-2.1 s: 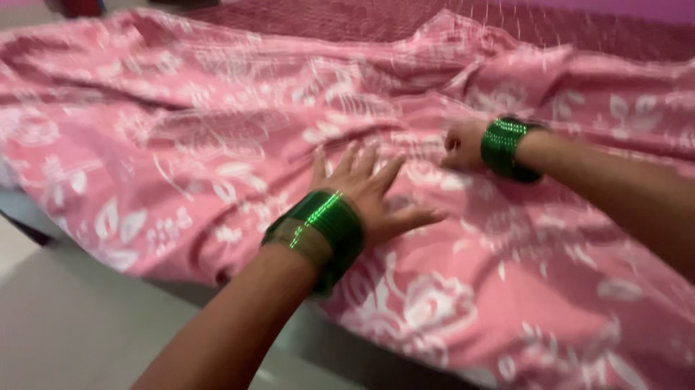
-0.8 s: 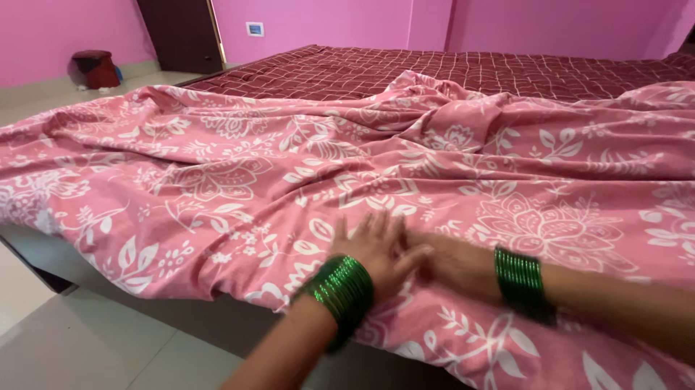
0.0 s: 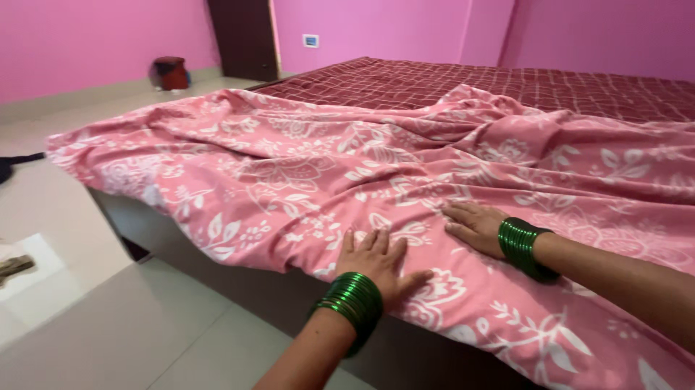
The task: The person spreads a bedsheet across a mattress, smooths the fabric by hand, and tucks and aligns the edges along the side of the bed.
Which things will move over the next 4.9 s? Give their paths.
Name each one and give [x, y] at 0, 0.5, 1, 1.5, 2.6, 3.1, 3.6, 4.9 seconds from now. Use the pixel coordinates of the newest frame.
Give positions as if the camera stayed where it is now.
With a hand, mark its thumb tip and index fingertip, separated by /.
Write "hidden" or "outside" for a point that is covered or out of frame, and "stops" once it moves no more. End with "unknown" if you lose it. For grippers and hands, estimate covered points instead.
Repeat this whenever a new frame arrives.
pink floral bedsheet: [421, 186] [422, 188] [411, 182] [419, 183] [434, 187] [432, 196] [394, 177] [394, 178]
left hand: [428, 276]/[399, 238] [302, 282]/[323, 237] [275, 219]/[294, 190] [245, 232]/[264, 195] [416, 242]/[407, 217] [414, 244]/[405, 222] [396, 248]/[385, 222] [291, 149]/[294, 141]
right hand: [444, 228]/[436, 206] [380, 305]/[346, 251] [407, 240]/[375, 198] [399, 300]/[358, 251] [529, 248]/[536, 226] [518, 246]/[525, 220] [411, 189]/[403, 174] [377, 176]/[381, 161]

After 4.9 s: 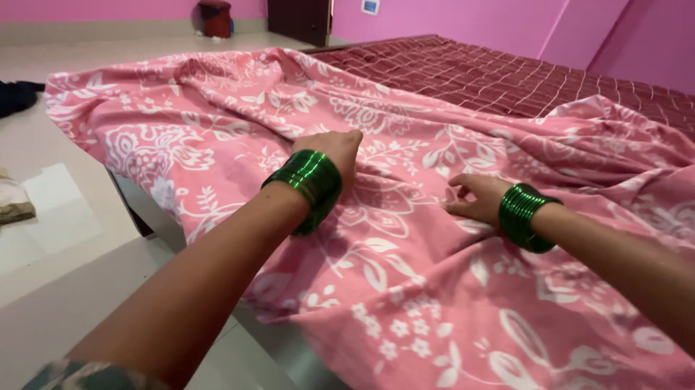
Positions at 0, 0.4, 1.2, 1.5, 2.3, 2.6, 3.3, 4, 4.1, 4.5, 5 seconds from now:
pink floral bedsheet: [478, 222] [454, 220] [465, 218] [478, 226] [397, 208] [386, 206] [358, 202] [366, 199] [364, 197] [389, 198] [401, 196]
left hand: [344, 162]/[348, 149] [347, 148]/[349, 136] [384, 167]/[386, 164] [384, 172]/[385, 164] [278, 244]/[276, 223] [251, 208]/[228, 196] [222, 245]/[233, 198] [187, 247]/[209, 228] [211, 259]/[239, 213] [278, 272]/[310, 227] [275, 229]/[297, 206]
right hand: [447, 208]/[452, 186] [448, 196]/[451, 197] [463, 193]/[476, 184] [438, 215]/[451, 191] [337, 295]/[345, 244] [287, 353]/[284, 282] [291, 347]/[287, 336] [313, 322]/[317, 272] [314, 343]/[315, 268] [355, 313]/[323, 233] [373, 331]/[330, 267]

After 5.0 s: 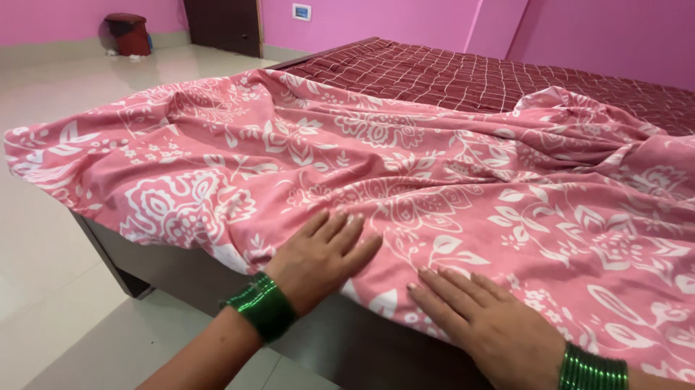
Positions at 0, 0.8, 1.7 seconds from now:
pink floral bedsheet: [478, 206] [460, 196] [434, 197]
left hand: [350, 258]/[371, 231] [385, 262]/[365, 214] [321, 143]/[317, 134]
right hand: [468, 339]/[414, 286] [411, 265]/[402, 229] [438, 170]/[441, 168]

